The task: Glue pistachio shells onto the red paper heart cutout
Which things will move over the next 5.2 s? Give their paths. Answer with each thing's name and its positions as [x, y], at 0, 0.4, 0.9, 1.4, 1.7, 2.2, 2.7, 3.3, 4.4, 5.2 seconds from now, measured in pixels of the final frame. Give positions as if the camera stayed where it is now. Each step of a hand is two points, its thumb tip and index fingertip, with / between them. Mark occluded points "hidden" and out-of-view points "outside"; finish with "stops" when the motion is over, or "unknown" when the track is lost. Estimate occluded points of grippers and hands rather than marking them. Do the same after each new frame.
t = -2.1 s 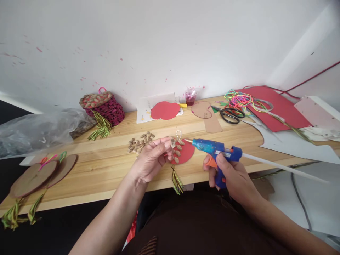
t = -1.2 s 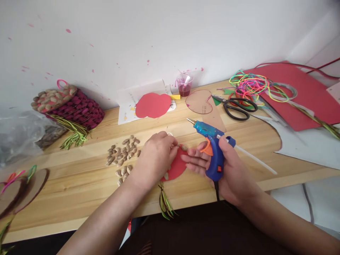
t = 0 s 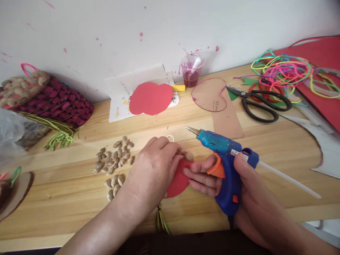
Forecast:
blue hot glue gun: [227, 159] [227, 157] [226, 157] [226, 157] [226, 156] [226, 156] [225, 157] [226, 158] [241, 164] [274, 187]
pistachio shell: [189, 157] [189, 157] [189, 157] [189, 157] [189, 157] [189, 157] [189, 157] [189, 157] [189, 157] [181, 168]
left hand: [177, 153]/[181, 153] [170, 147]/[176, 149] [176, 151]/[182, 151] [175, 150]/[181, 154] [175, 150]/[180, 155] [175, 151]/[183, 153] [174, 151]/[182, 153] [165, 154]/[181, 147] [167, 166]/[184, 155] [187, 157]/[189, 160]
right hand: [236, 150]/[207, 166] [235, 150]/[207, 166] [235, 149]/[206, 164] [233, 149]/[205, 164] [233, 152]/[207, 165] [232, 151]/[206, 165] [230, 151]/[204, 164] [228, 151]/[206, 164] [245, 155]/[220, 174] [284, 176]/[249, 191]

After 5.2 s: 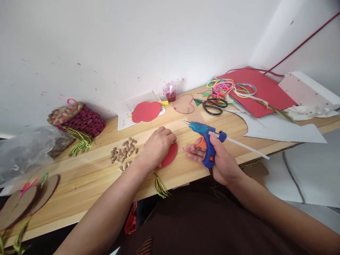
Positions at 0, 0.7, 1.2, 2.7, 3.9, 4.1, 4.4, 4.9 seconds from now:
blue hot glue gun: [208, 137] [206, 140] [196, 165] [191, 178] [192, 174] [191, 174] stops
pistachio shell: [167, 142] [157, 142] [154, 154] [150, 167] [149, 164] [149, 165] [146, 163] [145, 162]
left hand: [171, 140]/[174, 143] [154, 142]/[157, 144] [148, 158]/[153, 152] [143, 170]/[149, 162] [142, 168]/[148, 161] [142, 168]/[147, 161] [139, 166]/[144, 159] [138, 165]/[143, 158]
right hand: [211, 132]/[199, 143] [207, 137]/[195, 148] [194, 167]/[185, 177] [185, 185]/[184, 194] [186, 181]/[186, 192] [184, 182]/[186, 191] [183, 181]/[185, 192] [182, 185]/[184, 195]

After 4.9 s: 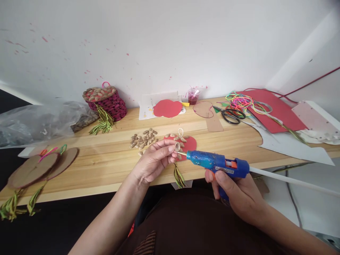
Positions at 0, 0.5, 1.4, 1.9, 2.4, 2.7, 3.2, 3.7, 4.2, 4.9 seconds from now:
blue hot glue gun: [219, 165] [217, 164] [219, 164] [218, 166] [228, 142] [223, 137] [220, 134] stops
pistachio shell: [177, 148] [178, 147] [178, 147] [180, 146] [192, 137] hidden hidden hidden [194, 137] [193, 137]
left hand: [176, 147]/[176, 144] [176, 147]/[176, 144] [177, 146]/[177, 144] [178, 145]/[179, 144] [193, 141]/[191, 137] [193, 137]/[194, 139] [196, 138]/[193, 140] [196, 137]/[194, 139] [195, 138]/[194, 139] [192, 136]/[195, 138]
right hand: [215, 171]/[210, 183] [214, 170]/[209, 182] [213, 169]/[213, 184] [211, 173]/[214, 179] [233, 138]/[218, 146] [229, 133]/[212, 140] [226, 131]/[210, 139] [225, 131]/[209, 140] [224, 130]/[209, 139] [222, 130]/[208, 139]

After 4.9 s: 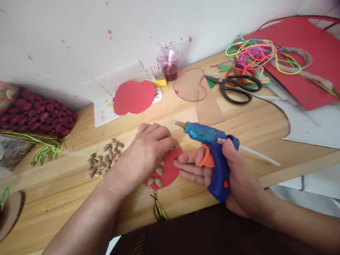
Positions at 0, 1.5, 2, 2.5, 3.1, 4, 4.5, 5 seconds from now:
blue hot glue gun: [216, 147] [214, 148] [213, 148] [214, 147] [213, 146] [212, 146] [211, 147] [221, 152]
pistachio shell: [176, 147] [177, 146] [182, 149] stops
left hand: [173, 147]/[179, 147] [165, 145]/[178, 146] [162, 149]/[174, 143] [168, 163]/[180, 145] [167, 164]/[179, 145] [169, 162]/[181, 145] [174, 162]/[178, 149] [144, 167]/[161, 147]
right hand: [223, 134]/[197, 159] [219, 137]/[190, 149] [217, 138]/[191, 150] [218, 140]/[189, 148] [219, 138]/[193, 158] [218, 139]/[194, 154] [217, 140]/[192, 155] [232, 141]/[207, 164]

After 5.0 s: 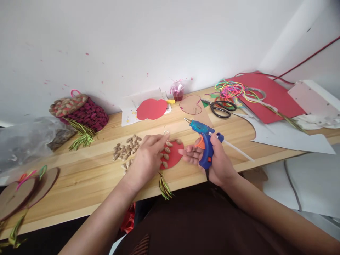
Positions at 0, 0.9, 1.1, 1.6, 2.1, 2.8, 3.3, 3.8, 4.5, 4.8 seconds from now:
blue hot glue gun: [206, 137] [207, 136] [209, 136] [207, 136] [213, 137] [220, 136] [207, 139] [211, 142] stops
red paper heart with loop and tassel: [170, 154] [160, 150] [163, 150] [163, 150] [170, 152] [173, 151] [172, 151] stops
left hand: [158, 148]/[170, 135] [180, 154]/[185, 141] [182, 155]/[185, 142] [183, 154]/[189, 140] [169, 158]/[161, 138] [156, 168]/[153, 147] [157, 166]/[150, 149] [153, 178]/[149, 158] [116, 177]/[120, 170] [115, 170]/[118, 171]
right hand: [212, 131]/[198, 144] [214, 131]/[198, 145] [215, 131]/[199, 144] [214, 133]/[198, 145] [223, 133]/[204, 145] [232, 132]/[210, 143] [211, 130]/[195, 143] [214, 135]/[199, 148] stops

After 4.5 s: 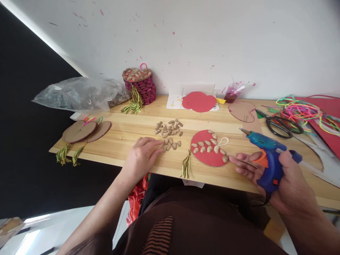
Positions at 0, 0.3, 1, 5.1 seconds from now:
blue hot glue gun: [271, 152] [274, 152] [274, 146] [272, 145]
left hand: [160, 148]/[163, 143] [161, 142]/[161, 144] [156, 132]/[159, 130] [170, 117]/[171, 117]
right hand: [280, 146]/[253, 156] [281, 146]/[254, 155] [277, 148]/[260, 152] [275, 143]/[259, 153]

